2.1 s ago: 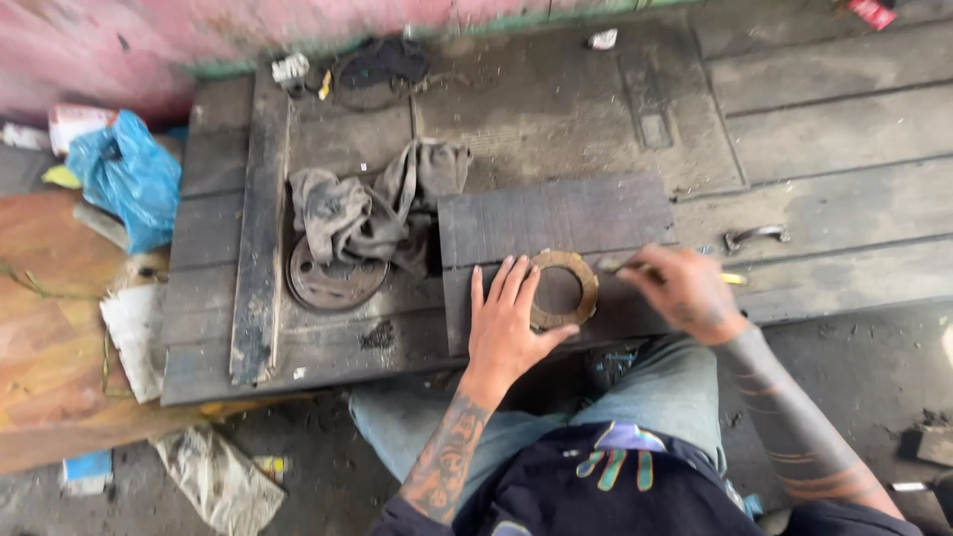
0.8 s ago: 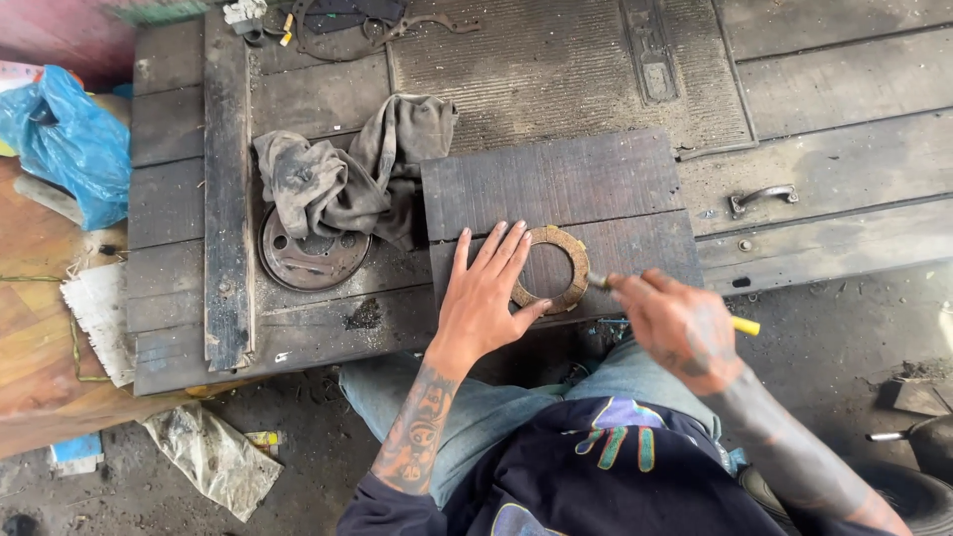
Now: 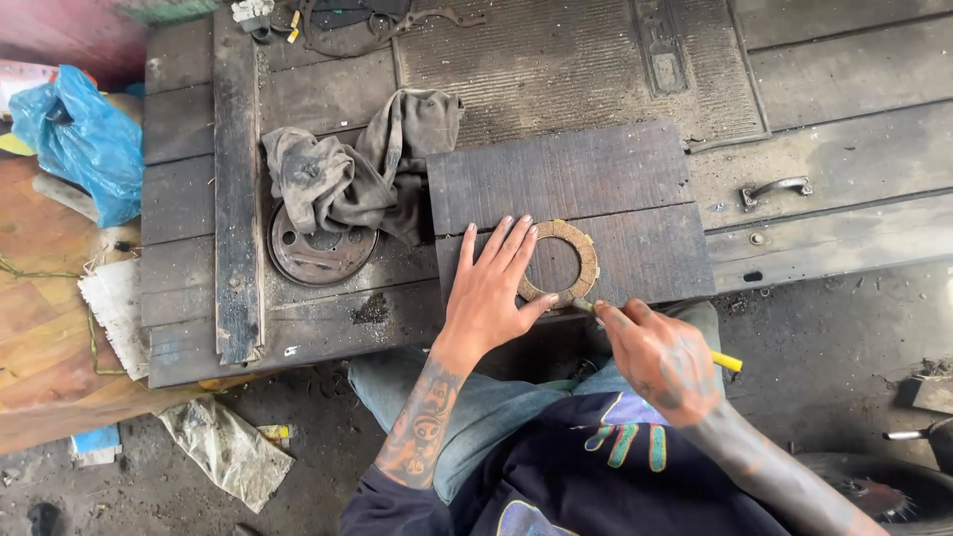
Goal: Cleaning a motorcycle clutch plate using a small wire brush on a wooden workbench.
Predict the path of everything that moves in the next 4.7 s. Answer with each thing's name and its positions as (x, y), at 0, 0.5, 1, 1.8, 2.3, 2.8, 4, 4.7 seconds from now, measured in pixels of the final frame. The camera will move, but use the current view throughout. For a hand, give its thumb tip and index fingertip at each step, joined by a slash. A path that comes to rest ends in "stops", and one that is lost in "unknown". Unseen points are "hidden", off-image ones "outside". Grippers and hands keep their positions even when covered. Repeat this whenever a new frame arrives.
ring-shaped clutch plate: (554, 264) (537, 258) (537, 255) stops
yellow-handled wire brush: (655, 333) (673, 298) (646, 310) (652, 284) (628, 297) (632, 310) (600, 279) (628, 317)
left hand: (557, 300)/(534, 230) (559, 292)/(507, 234) (546, 291)/(517, 226) (560, 288)/(510, 229) stops
right hand: (609, 324)/(603, 312) (634, 289)/(630, 261) (614, 304)/(584, 271) (620, 270)/(599, 250) (598, 291)/(573, 265) (600, 304)/(580, 282) (567, 274)/(552, 252) (595, 310)/(577, 290)

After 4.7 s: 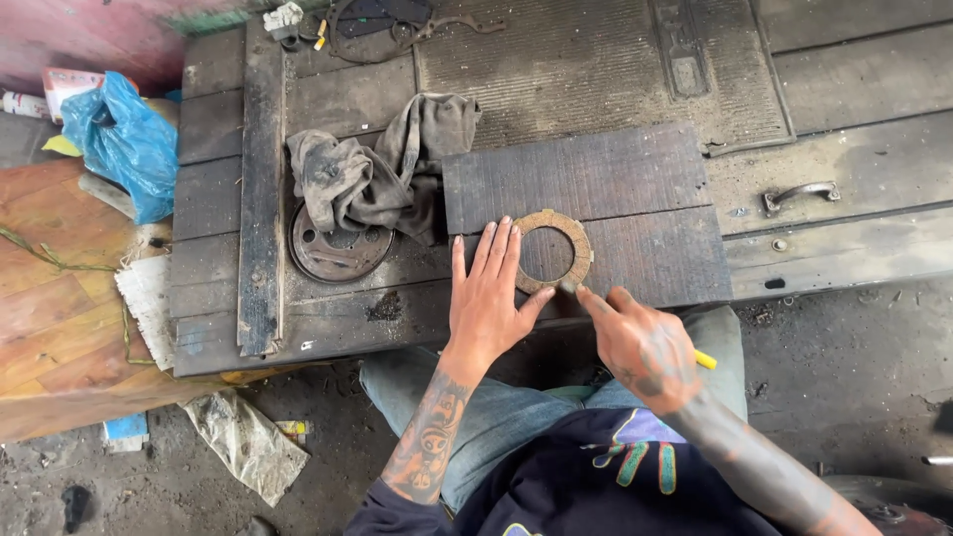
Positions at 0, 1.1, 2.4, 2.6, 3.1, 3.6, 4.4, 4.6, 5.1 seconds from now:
yellow-handled wire brush: (637, 323) (636, 301) (641, 295) (689, 275) (664, 291) (671, 281) (699, 246) (691, 239) (722, 158)
right hand: (603, 316)/(585, 295) (601, 296)/(580, 272) (606, 291)/(581, 274) (646, 266)/(632, 253) (623, 285)/(611, 268) (627, 275)/(616, 266) (659, 247)/(651, 223) (644, 252)/(641, 248) (664, 165)/(670, 158)

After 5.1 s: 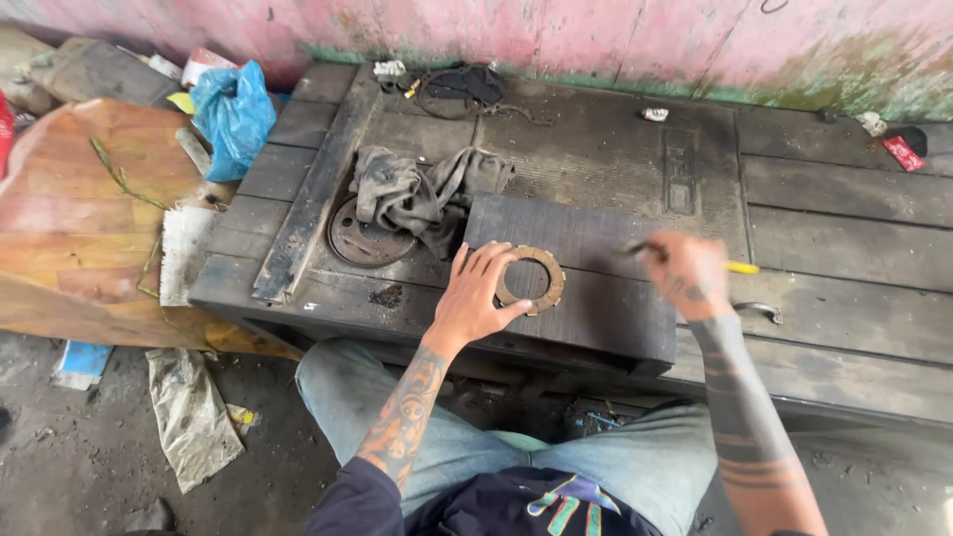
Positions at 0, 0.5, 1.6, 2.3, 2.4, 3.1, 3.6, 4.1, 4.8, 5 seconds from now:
yellow-handled wire brush: (688, 258) (648, 264) (630, 277) (620, 266) (620, 260) (604, 260) (600, 261) (613, 289) (598, 262) (616, 290)
left hand: (533, 306)/(514, 262) (530, 319)/(506, 256) (525, 298)/(521, 281) (546, 312)/(529, 244) stops
right hand: (643, 250)/(649, 248) (611, 257)/(617, 254) (602, 278)/(605, 273) (579, 268)/(581, 262) (575, 268)/(577, 262) (572, 262)/(575, 263) (567, 265)/(575, 271) (573, 289)/(578, 298) (564, 258)/(572, 262) (578, 287)/(580, 291)

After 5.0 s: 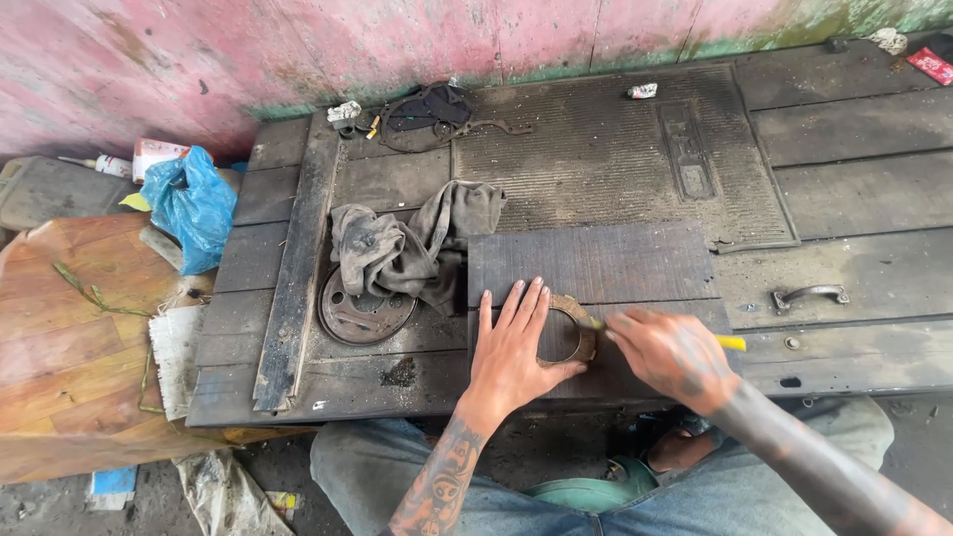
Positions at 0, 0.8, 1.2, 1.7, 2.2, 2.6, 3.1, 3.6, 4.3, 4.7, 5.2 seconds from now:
ring-shaped clutch plate: (558, 332) (559, 337) (560, 337) (560, 333) (569, 330) (567, 329) (569, 330) (570, 328) (567, 331) (576, 326) (582, 329)
yellow-handled wire brush: (661, 332) (631, 310) (652, 335) (683, 322) (670, 324) (660, 325) (665, 352) (664, 334) (663, 365) (648, 304) (679, 377)
left hand: (585, 374)/(545, 294) (586, 374)/(547, 293) (588, 374)/(549, 294) (592, 370)/(543, 292) (593, 372)/(542, 294) (591, 374)/(542, 294) (594, 371)/(543, 293) (594, 370)/(544, 292) (593, 371)/(541, 295) (592, 376)/(542, 299) (595, 369)/(577, 297)
right hand: (616, 337)/(619, 339) (593, 314)/(600, 316) (610, 336)/(617, 342) (638, 318)/(642, 313) (626, 326)/(637, 329) (616, 326)/(626, 332) (622, 354)/(624, 355) (622, 336)/(633, 337) (620, 366)/(627, 365) (611, 297)/(607, 288) (633, 374)/(643, 380)

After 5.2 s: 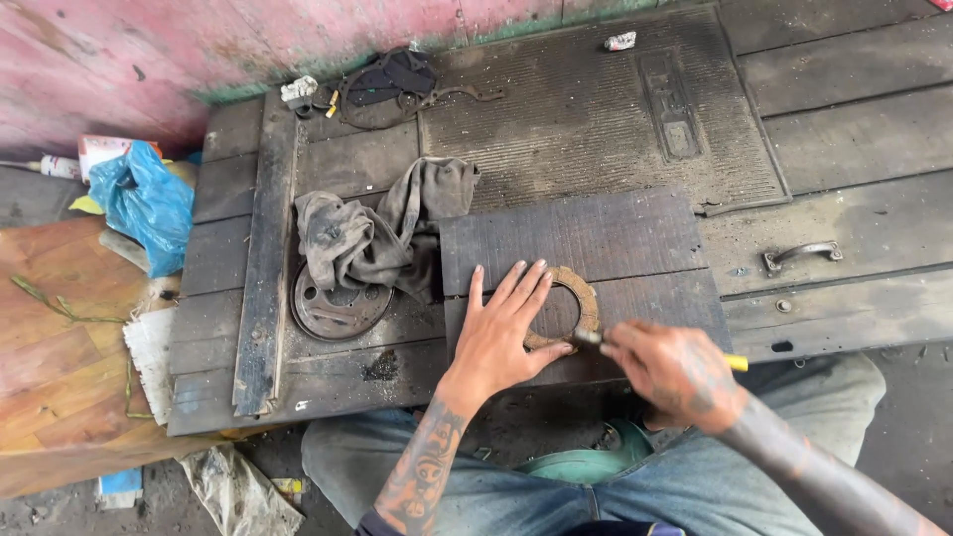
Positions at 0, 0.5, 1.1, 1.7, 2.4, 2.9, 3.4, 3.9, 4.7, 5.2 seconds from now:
ring-shaped clutch plate: (557, 310) (547, 317) (410, 332) (418, 414) (419, 438) (424, 433) (519, 325) (532, 316) stops
yellow-handled wire brush: (658, 350) (693, 298) (720, 242) (645, 208) (509, 318) (625, 226) (683, 241) (633, 320) (625, 298) (624, 294)
left hand: (572, 350)/(550, 276) (568, 364)/(541, 276) (405, 352)/(396, 334) (397, 456)/(409, 429) (422, 491)/(425, 465) (429, 486)/(433, 462) (551, 370)/(565, 345) (539, 340)/(513, 292) (547, 348)/(501, 287) (547, 348)/(501, 287)
right hand: (611, 351)/(622, 355) (660, 289)/(664, 283) (676, 231)/(695, 230) (601, 205)/(608, 202) (499, 335)/(504, 334) (573, 227)/(592, 222) (644, 245)/(660, 231) (621, 336)/(615, 316) (586, 318)/(587, 308) (589, 316)/(586, 313)

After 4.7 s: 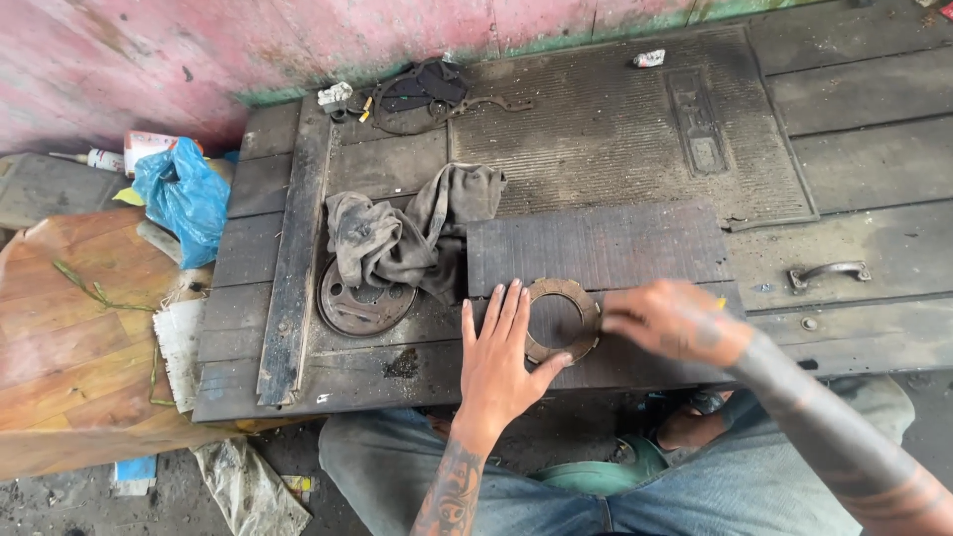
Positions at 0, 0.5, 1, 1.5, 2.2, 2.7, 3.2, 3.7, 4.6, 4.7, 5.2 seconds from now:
yellow-handled wire brush: (655, 313) (653, 309) (681, 269) (674, 267) (628, 306) (614, 317) (623, 315) (652, 325) (653, 336) (661, 353) (644, 328)
right hand: (614, 330)/(615, 321) (616, 328)/(612, 325) (644, 264)/(648, 263) (638, 265)/(647, 262) (596, 305)/(600, 309) (588, 311)/(582, 306) (596, 311)/(583, 303) (622, 317)/(607, 311) (619, 327)/(603, 321) (630, 363)/(619, 336) (609, 324)/(596, 317)

